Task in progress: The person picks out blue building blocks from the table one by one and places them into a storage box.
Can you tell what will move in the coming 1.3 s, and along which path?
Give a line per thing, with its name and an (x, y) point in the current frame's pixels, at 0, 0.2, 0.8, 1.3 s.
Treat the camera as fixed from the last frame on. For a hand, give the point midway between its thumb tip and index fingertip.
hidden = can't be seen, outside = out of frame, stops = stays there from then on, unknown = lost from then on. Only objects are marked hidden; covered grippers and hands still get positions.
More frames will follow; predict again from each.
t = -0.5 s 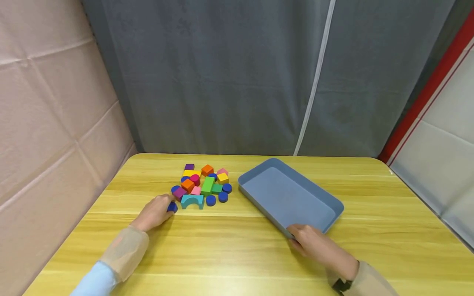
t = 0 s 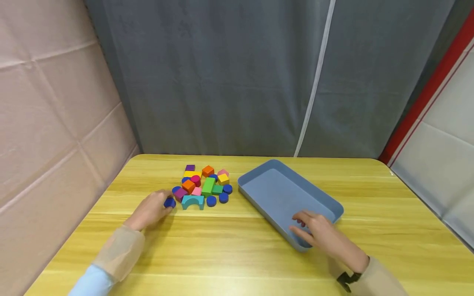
round blue block: (170, 203) (172, 199) (198, 191) (215, 188)
left hand: (171, 204) (174, 201) (201, 194) (219, 191)
right hand: (291, 226) (312, 205) (327, 201) (330, 200)

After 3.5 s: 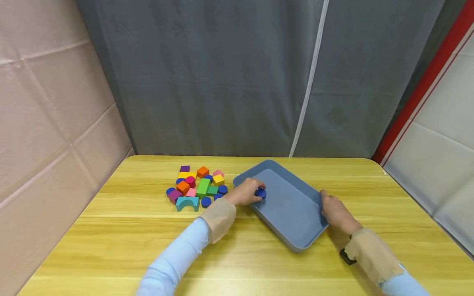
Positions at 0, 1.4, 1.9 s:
round blue block: (261, 193) (264, 203) (264, 205)
left hand: (265, 195) (269, 205) (264, 195)

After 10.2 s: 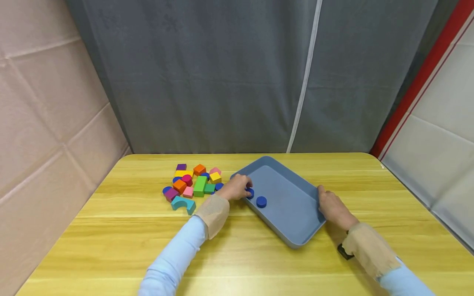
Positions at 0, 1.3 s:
left hand: (252, 192) (236, 177)

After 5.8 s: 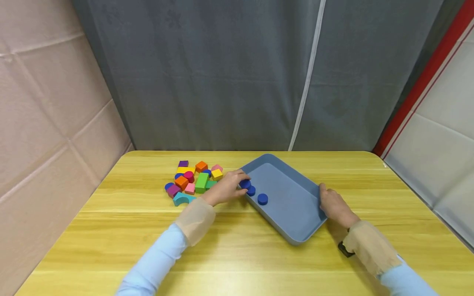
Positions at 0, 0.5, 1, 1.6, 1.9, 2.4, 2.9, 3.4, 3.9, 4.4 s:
round blue block: (245, 184) (260, 185) (270, 193) (275, 202) (277, 204) (279, 211) (278, 212) stops
left hand: (250, 186) (265, 187) (276, 194) (280, 204) (282, 207) (283, 214) (282, 217) (279, 217) (281, 218) (280, 213)

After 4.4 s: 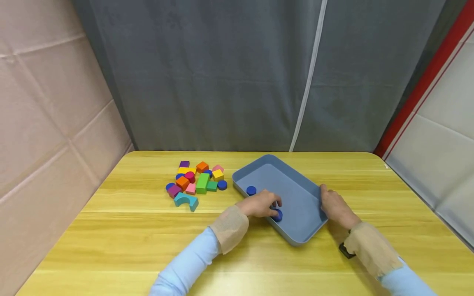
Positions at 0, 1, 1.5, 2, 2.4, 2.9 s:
left hand: (281, 213) (258, 189) (240, 181) (231, 183) (228, 185) (228, 187)

